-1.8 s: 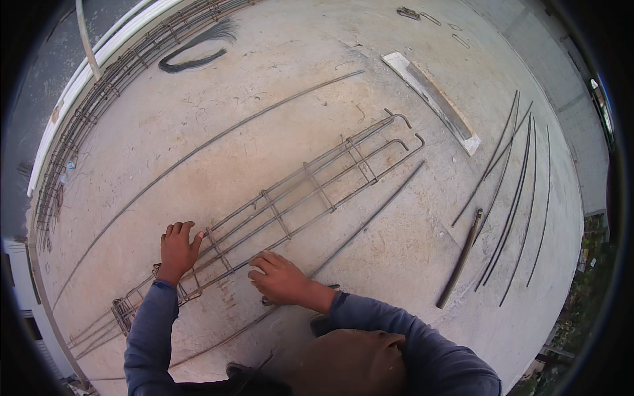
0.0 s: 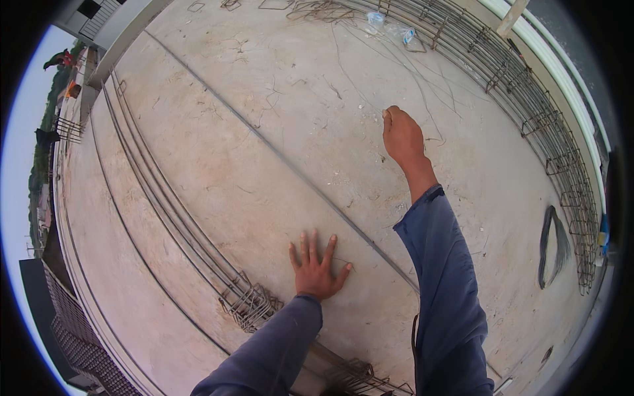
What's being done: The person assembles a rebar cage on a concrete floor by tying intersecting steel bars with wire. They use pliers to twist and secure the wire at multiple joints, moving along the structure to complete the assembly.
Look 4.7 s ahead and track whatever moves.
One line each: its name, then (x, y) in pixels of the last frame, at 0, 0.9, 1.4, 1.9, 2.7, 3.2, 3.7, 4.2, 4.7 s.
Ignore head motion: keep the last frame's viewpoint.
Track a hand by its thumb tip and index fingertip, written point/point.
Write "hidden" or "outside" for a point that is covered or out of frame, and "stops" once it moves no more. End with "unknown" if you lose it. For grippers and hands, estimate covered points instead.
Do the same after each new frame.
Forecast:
thin tie wire strand: (374, 107) outside outside outside outside outside stops
left hand: (347, 266)/(332, 237) outside outside outside/(244, 395) outside outside/(370, 395) outside outside/(382, 391) outside
right hand: (380, 119)/(384, 120) outside outside outside (393, 395)/(394, 391) (402, 395)/(400, 393) outside/(398, 394) outside/(398, 393) outside/(407, 392)

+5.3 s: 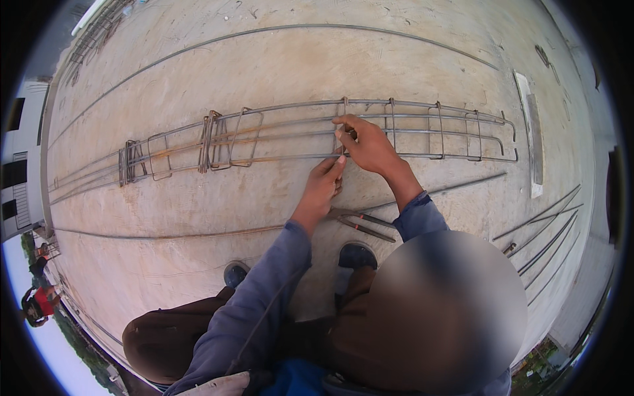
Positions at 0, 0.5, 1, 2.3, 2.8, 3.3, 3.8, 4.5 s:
left hand: (343, 156)/(345, 166) (345, 158)/(352, 162) (341, 159)/(338, 149) (346, 167)/(341, 158) (342, 163)/(343, 163) (338, 159)/(340, 154) (338, 158)/(343, 162) (334, 160)/(337, 164)
right hand: (338, 136)/(338, 123) (338, 148)/(342, 144) (343, 157)/(349, 159) (334, 156)/(338, 156) (339, 159)/(342, 157) (342, 157)/(343, 155) (340, 162)/(342, 162) (340, 162)/(335, 167)

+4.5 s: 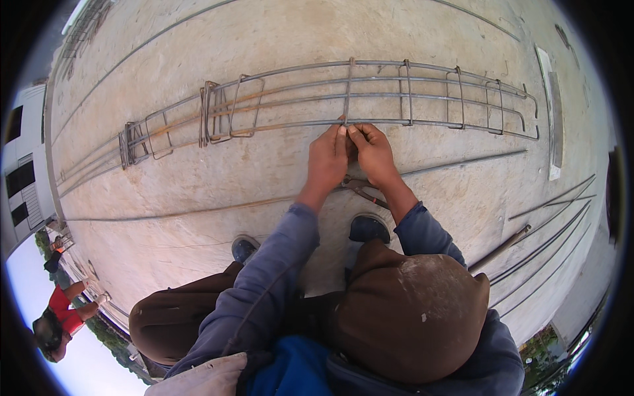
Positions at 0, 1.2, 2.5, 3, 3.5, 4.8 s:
left hand: (344, 127)/(347, 130) (347, 125)/(352, 113) (347, 127)/(338, 127) (349, 130)/(344, 127) (354, 131)/(351, 128) (344, 135)/(343, 130)
right hand: (351, 128)/(345, 133) (357, 129)/(354, 131) (350, 121)/(349, 120) (359, 135)/(360, 137) (352, 111)/(356, 110) (350, 130)/(353, 126)

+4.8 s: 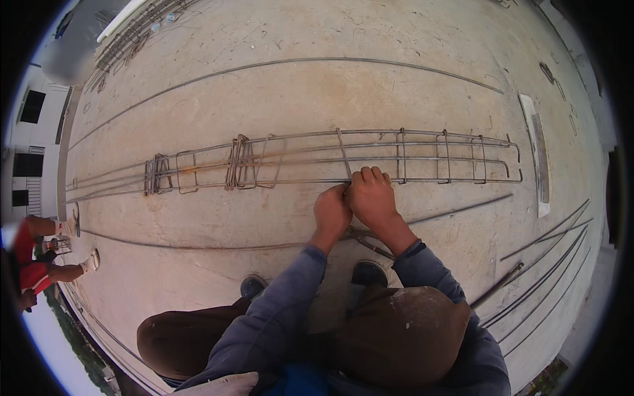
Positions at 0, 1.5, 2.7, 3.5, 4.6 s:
steel tying pliers: (368, 242) (368, 242) (369, 240) (384, 213) (380, 214)
thin tie wire strand: (350, 182) (356, 184) (353, 189) (361, 190) (371, 213)
left hand: (350, 192)/(350, 189) (355, 187)/(350, 181) (348, 189)/(355, 194) (358, 198)/(361, 193) (368, 215)/(372, 209)
right hand: (356, 189)/(358, 185) (364, 187)/(370, 193) (380, 249)/(388, 240) (389, 234)/(393, 232) (379, 235)/(388, 250)

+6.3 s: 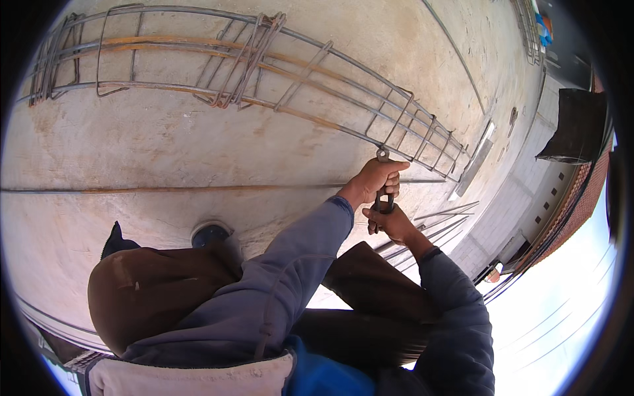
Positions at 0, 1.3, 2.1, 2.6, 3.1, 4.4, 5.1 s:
steel tying pliers: (383, 190) (391, 196) (378, 195) (421, 197) (386, 172) (417, 80) (401, 169)
thin tie wire strand: hidden hidden hidden (423, 182) (398, 161) (379, 189) (412, 159)
left hand: (407, 162)/(388, 173) (405, 156)/(394, 177) (398, 160)/(392, 174) (430, 184)/(427, 180) (399, 169)/(392, 165) (466, 18)/(458, 15) (417, 167)/(402, 160)
right hand: (365, 211)/(374, 220) (375, 225)/(382, 223) (362, 214)/(364, 222) (401, 214)/(399, 200) (382, 184)/(369, 166) (392, 209)/(378, 205) (393, 184)/(372, 171)

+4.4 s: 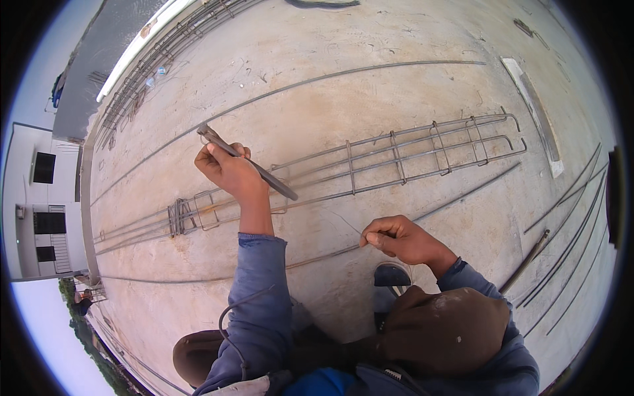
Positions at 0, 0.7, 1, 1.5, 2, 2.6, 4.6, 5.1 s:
steel tying pliers: (245, 161) (360, 195) (385, 212) (395, 215) (389, 213) (403, 215) (410, 228) (410, 228)
thin tie wire strand: (342, 220) (309, 184) (214, 261) (233, 251) (258, 241) (299, 217) (367, 156) (386, 160)
left hand: (215, 142)/(220, 140) (313, 186)/(310, 189) (240, 211)/(238, 209) (262, 198)/(261, 195) (282, 184)/(282, 185) (316, 155)/(321, 161) (362, 148)/(360, 156) (366, 152)/(359, 163)
right hand: (375, 230)/(369, 236) (352, 210)/(345, 212) (391, 234)/(399, 227) (400, 231)/(407, 222) (397, 231)/(405, 222) (417, 233)/(425, 222) unknown

